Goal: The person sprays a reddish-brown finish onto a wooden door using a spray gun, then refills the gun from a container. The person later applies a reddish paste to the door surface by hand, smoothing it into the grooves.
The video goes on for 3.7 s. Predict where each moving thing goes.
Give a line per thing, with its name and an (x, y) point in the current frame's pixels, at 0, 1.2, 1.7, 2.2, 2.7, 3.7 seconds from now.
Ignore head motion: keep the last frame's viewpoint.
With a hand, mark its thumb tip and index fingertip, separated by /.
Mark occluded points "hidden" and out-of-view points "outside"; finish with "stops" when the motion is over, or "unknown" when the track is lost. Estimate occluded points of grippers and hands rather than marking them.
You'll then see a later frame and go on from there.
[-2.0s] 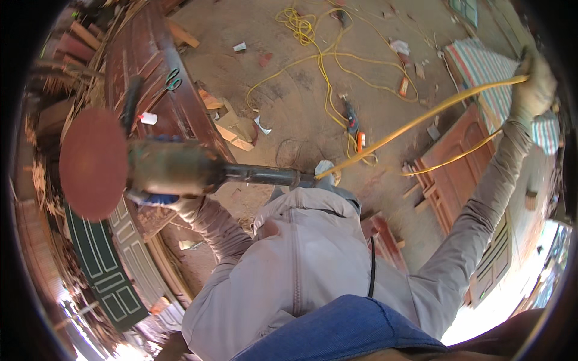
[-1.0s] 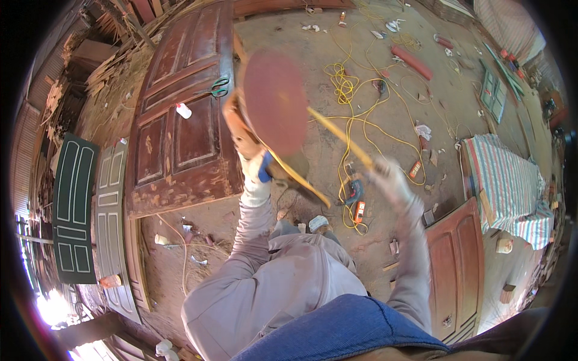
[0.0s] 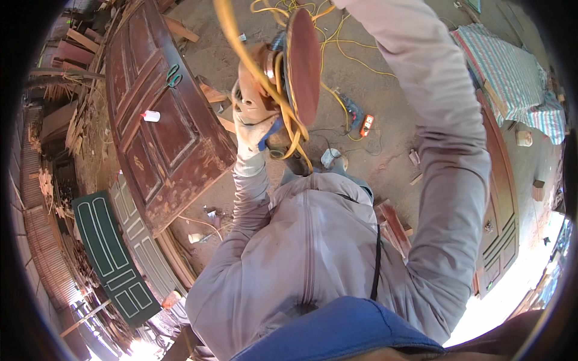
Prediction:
disc sander with yellow cord: (282, 95) (279, 63) (253, 13) outside outside outside
left hand: (266, 104)/(254, 82) (258, 68)/(255, 59) (231, 20)/(237, 14) outside outside outside

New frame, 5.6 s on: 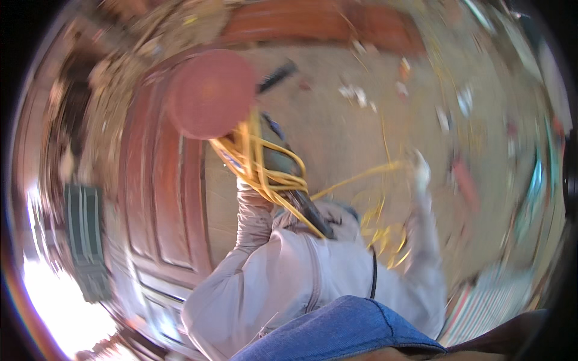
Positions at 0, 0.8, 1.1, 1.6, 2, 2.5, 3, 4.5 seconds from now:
disc sander with yellow cord: (248, 144) (286, 149) (306, 152) (308, 140) (314, 159) (288, 165) (301, 178) (239, 191)
left hand: (232, 157)/(243, 143) (285, 116)/(300, 113) (302, 115)/(317, 113) (294, 104)/(310, 102) (320, 141)/(332, 135) (317, 138)/(317, 122) (292, 159)/(292, 158) (344, 160)/(343, 171)
right hand: (407, 162)/(407, 156) (403, 273)/(404, 268) (394, 296)/(394, 293) (463, 272)/(471, 277) (331, 65)/(354, 65) (370, 103)/(368, 98) (339, 149)/(337, 146) (252, 181)/(248, 173)

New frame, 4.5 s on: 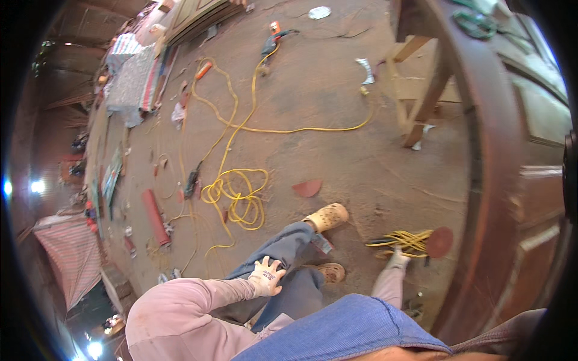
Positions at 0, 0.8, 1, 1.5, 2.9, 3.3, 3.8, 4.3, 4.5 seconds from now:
left hand: (282, 286)/(286, 270) (308, 225)/(319, 210) (347, 206)/(357, 190) outside outside outside outside outside outside
right hand: (400, 243)/(403, 250) outside (234, 315)/(234, 310) (226, 316)/(224, 316) outside outside outside outside outside

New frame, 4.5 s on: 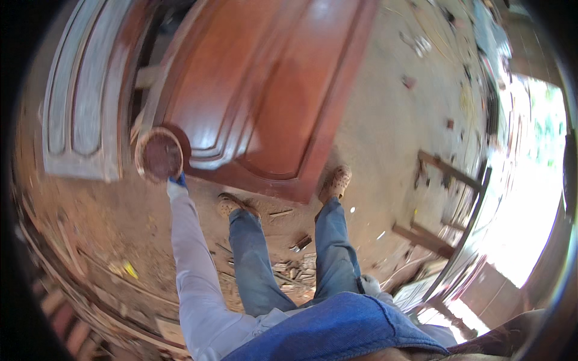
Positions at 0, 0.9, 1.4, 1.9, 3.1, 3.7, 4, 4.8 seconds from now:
bowl of reddish paste: (160, 155) (480, 167) (519, 147) (522, 149) (522, 172) (523, 175) (521, 174) (515, 170)
small metal putty knife: hidden (454, 175) (499, 150) (504, 146) (516, 172) stops
left hand: (173, 173)/(177, 168) (457, 164)/(450, 156) (506, 125)/(494, 121) (510, 131)/(503, 134) (516, 163)/(516, 164) stops
right hand: (360, 280)/(360, 280) (478, 196)/(470, 192) (505, 159)/(495, 149) (506, 160)/(499, 156) (516, 171)/(515, 175) (514, 175)/(513, 177) stops

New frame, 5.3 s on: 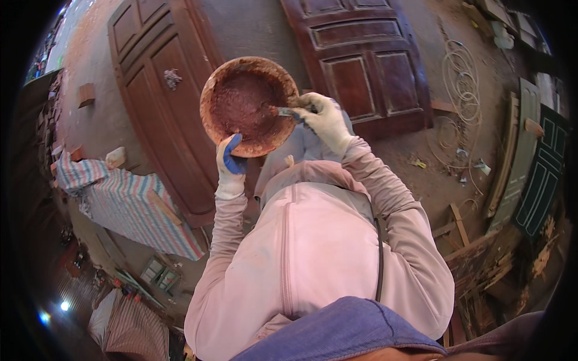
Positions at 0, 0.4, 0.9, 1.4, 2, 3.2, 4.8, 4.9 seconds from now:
bowl of reddish paste: (250, 106) (225, 45) outside outside outside outside outside outside
small metal putty knife: (284, 112) (265, 57) outside outside outside outside outside outside
left hand: (238, 150)/(240, 143) (208, 85)/(214, 79) (196, 8)/(201, 6) outside outside outside outside outside
right hand: (300, 120)/(300, 114) (275, 56)/(278, 59) outside outside outside outside outside outside

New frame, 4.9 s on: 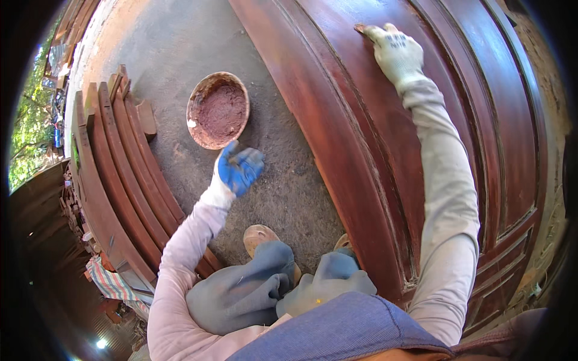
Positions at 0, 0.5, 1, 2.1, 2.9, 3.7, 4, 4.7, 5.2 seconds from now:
small metal putty knife: (362, 30) (361, 37) (351, 5) hidden outside outside outside outside (345, 2)
left hand: (233, 143)/(252, 146) (268, 11)/(241, 4) unknown
right hand: (378, 40)/(369, 32) (381, 46)/(367, 38) (368, 9)/(357, 4) outside outside outside outside (385, 6)/outside (369, 13)/(355, 3)

